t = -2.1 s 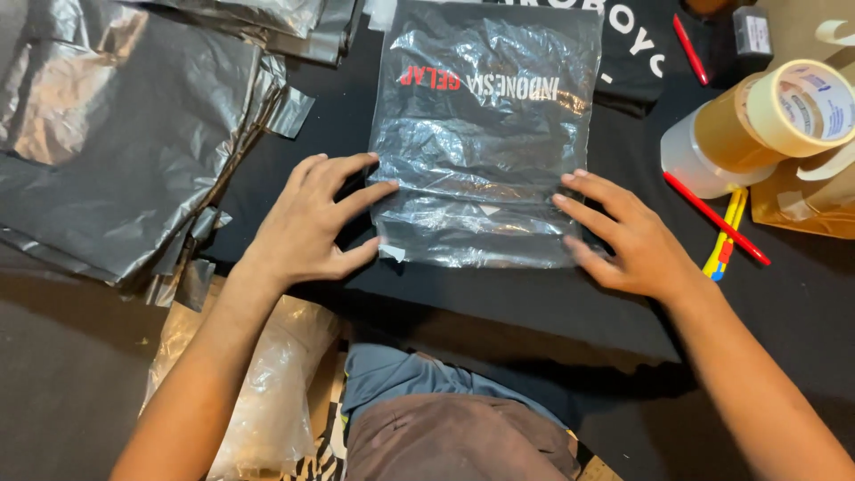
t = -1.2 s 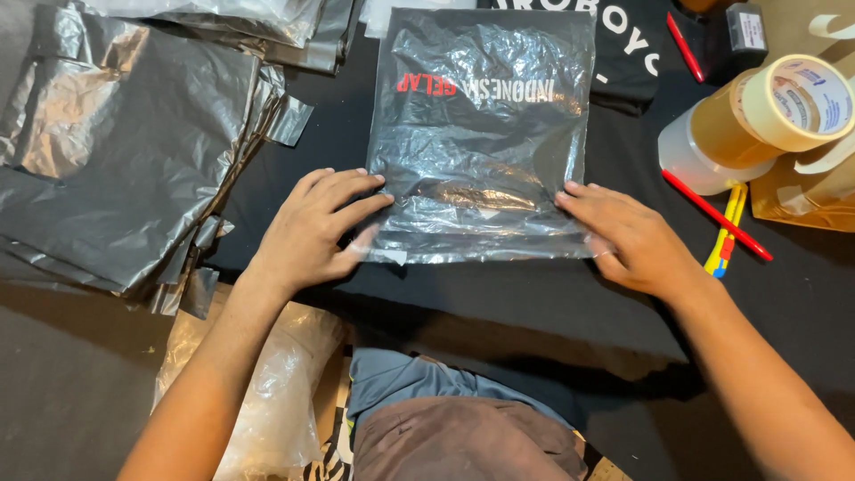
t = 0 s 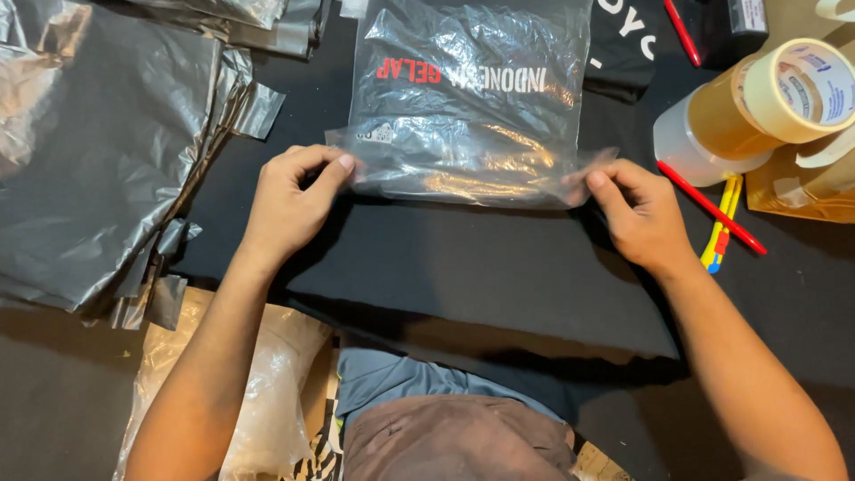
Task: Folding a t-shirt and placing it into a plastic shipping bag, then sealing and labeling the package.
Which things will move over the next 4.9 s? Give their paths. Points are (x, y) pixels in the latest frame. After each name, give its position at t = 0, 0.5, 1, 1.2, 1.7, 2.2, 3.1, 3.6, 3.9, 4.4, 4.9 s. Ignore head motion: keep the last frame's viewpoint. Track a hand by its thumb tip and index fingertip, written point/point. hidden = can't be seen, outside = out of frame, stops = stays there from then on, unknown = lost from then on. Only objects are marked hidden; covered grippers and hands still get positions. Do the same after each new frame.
left hand: (350, 159)/(360, 169) (350, 144)/(356, 173) (344, 137)/(348, 143) (345, 132)/(345, 145) (352, 139)/(336, 139) (414, 163)/(420, 111) (379, 117)/(380, 115) (392, 111)/(390, 82) (484, 135)/(490, 94) (467, 122)/(437, 64) (450, 112)/(414, 57)
right hand: (586, 170)/(571, 183) (585, 157)/(580, 172) (580, 152)/(579, 168) (577, 155)/(578, 169) (574, 161)/(590, 171) (518, 166)/(524, 118) (558, 143)/(561, 145) (551, 142)/(567, 134) (549, 142)/(569, 133) (562, 105)/(571, 87) (502, 152)/(511, 95)

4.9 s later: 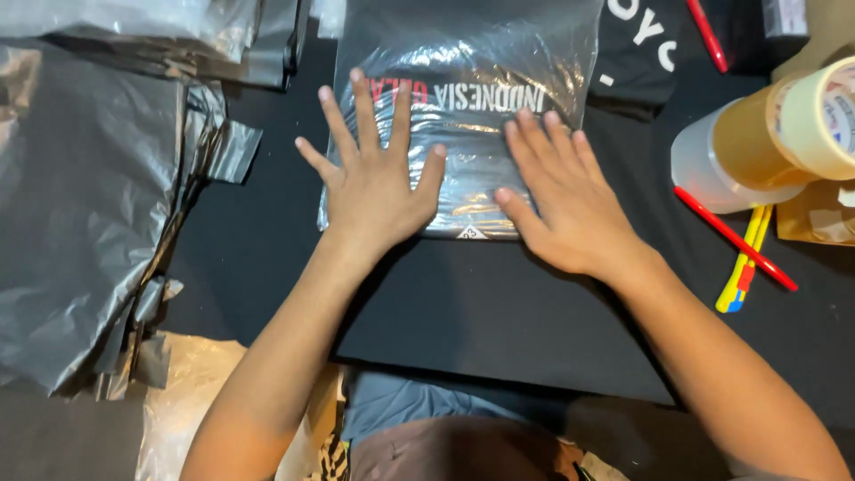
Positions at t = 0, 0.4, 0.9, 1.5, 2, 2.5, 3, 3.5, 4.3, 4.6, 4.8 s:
black INDONESIA GELAP t-shirt in clear plastic bag: (462, 114) (458, 144) (461, 216) (460, 207) (467, 213) (463, 204) (468, 209) (449, 226) (491, 250) (462, 231) (463, 233)
left hand: (441, 150)/(401, 86) (453, 195)/(405, 135) (495, 217)/(453, 147) (479, 217)/(442, 146) (483, 230)/(449, 153) (498, 253)/(442, 181) (367, 144)/(350, 106) (333, 199)/(320, 196) (371, 273)/(363, 253) (343, 267)/(317, 238) (431, 209)/(433, 172)
right hand: (500, 192)/(510, 124) (517, 218)/(508, 151) (467, 154)/(457, 92) (454, 152)/(446, 97) (538, 122)/(513, 81) (525, 180)/(528, 118) (533, 176)/(530, 125) (572, 155)/(564, 124) (614, 150)/(611, 88) (544, 105)/(548, 51) (527, 159)/(516, 113)

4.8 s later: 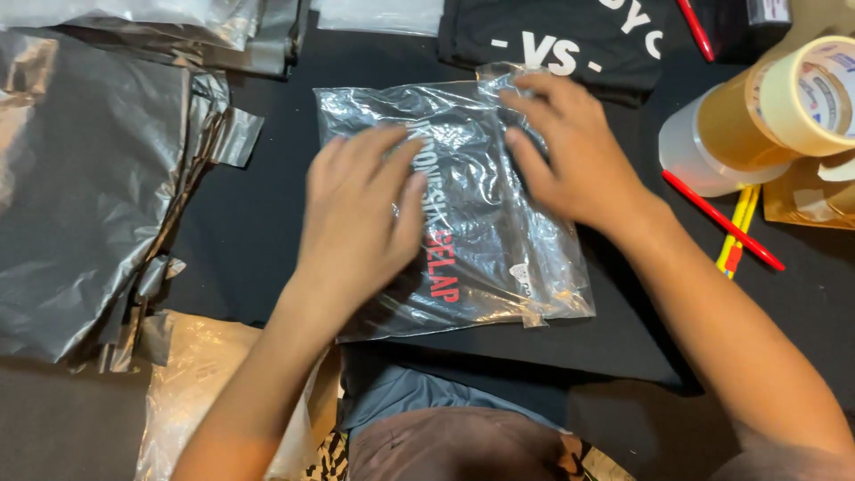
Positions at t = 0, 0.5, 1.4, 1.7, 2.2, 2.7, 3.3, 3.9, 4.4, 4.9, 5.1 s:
left hand: (418, 180)/(421, 145) (500, 118)/(503, 77) (511, 215)/(501, 210) (513, 269)/(514, 257) (531, 259)/(527, 250) (529, 258)/(526, 254) (529, 262)/(525, 259) (530, 266)/(528, 261) (531, 267)/(527, 261) (528, 274)/(523, 268) (518, 264)/(515, 257)
right hand: (512, 137)/(502, 94) (518, 238)/(499, 189) (529, 314)/(536, 286) (568, 282)/(555, 285) (578, 265)/(567, 277) (580, 266)/(564, 269) (561, 255)/(562, 272) (564, 250)/(561, 264) (562, 247)/(560, 259) (582, 237)/(572, 244) (582, 239)/(570, 253)

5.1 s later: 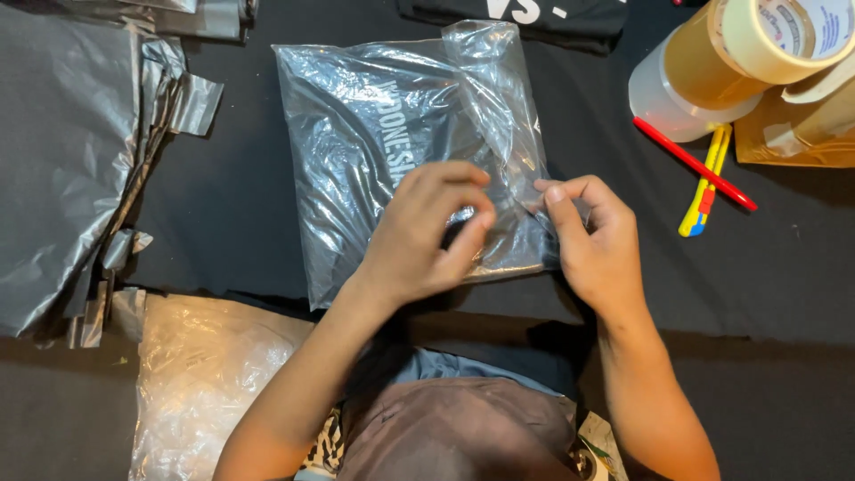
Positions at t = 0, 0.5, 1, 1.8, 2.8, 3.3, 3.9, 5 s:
small scrap of clear tape: hidden (438, 143) (440, 144) (466, 180) hidden hidden hidden outside
left hand: (489, 215)/(486, 209) (428, 157)/(429, 154) (429, 160)/(429, 157) (457, 180)/(457, 172) (447, 129)/(454, 114) (445, 134)/(452, 121) (469, 84)/(460, 67) (506, 16)/(518, 12)
right hand: (553, 188)/(543, 204) (490, 289)/(491, 260) (496, 302)/(493, 248) (467, 180)/(460, 171) unknown

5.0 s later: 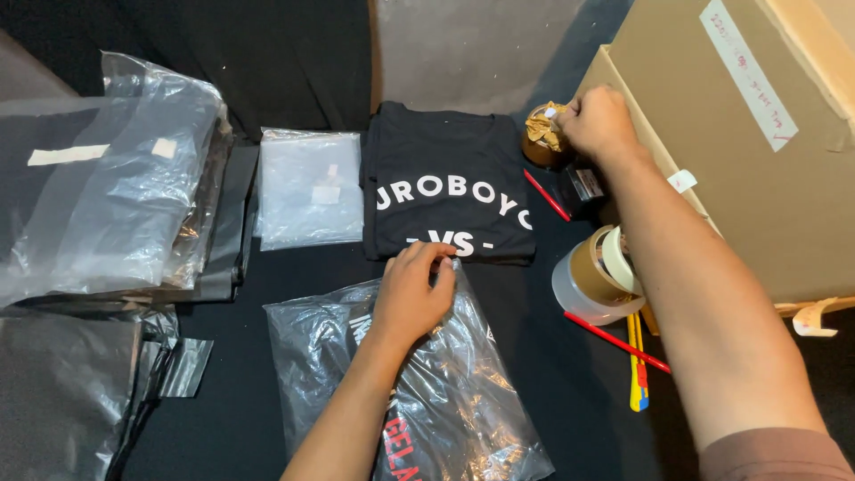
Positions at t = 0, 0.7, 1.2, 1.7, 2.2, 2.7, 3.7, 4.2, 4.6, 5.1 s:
masking tape label with red writing: (815, 319) (815, 319) (815, 319) (815, 319) (815, 319) (822, 312) outside (599, 401) (460, 385) (434, 371)
left hand: (448, 264)/(456, 254) (446, 262)/(453, 254) (443, 260)/(452, 252) (544, 282)/(549, 280) (660, 342)/(675, 339) (807, 331)/(784, 341) (839, 304)/(851, 323) (583, 370)/(584, 356) (439, 373)/(444, 360) (415, 377)/(409, 347)
right hand: (564, 118)/(577, 131) (591, 30)/(578, 35) (470, 242)/(460, 223) (479, 249)/(467, 247) (632, 337)/(619, 327) (807, 346)/(847, 324) outside (592, 407)/(595, 397) (483, 383)/(469, 367) (455, 359)/(447, 349)

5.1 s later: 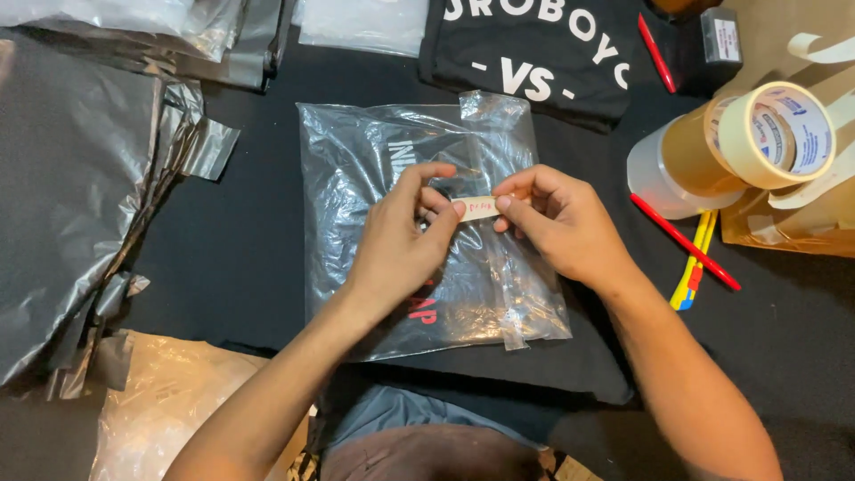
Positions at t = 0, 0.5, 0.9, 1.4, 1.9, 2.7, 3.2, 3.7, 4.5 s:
black INDONESIA GELAP t-shirt in clear plastic bag: (427, 227) (427, 227) (432, 226) (434, 228) (435, 230) (421, 225) outside outside outside
masking tape label with red writing: (478, 207) (472, 205) (470, 207) (474, 212) (468, 212) (460, 211) outside outside outside
left hand: (456, 210)/(454, 179) (449, 205)/(441, 170) (448, 208)/(436, 167) (442, 214)/(441, 172) (471, 261)/(468, 205) (322, 220)/(310, 186) outside outside (342, 57)/(343, 40)
right hand: (500, 208)/(494, 196) (499, 206)/(489, 197) (494, 206)/(489, 193) (506, 206)/(501, 184) (479, 261)/(473, 200) (509, 208)/(520, 198) outside outside (435, 142)/(432, 120)

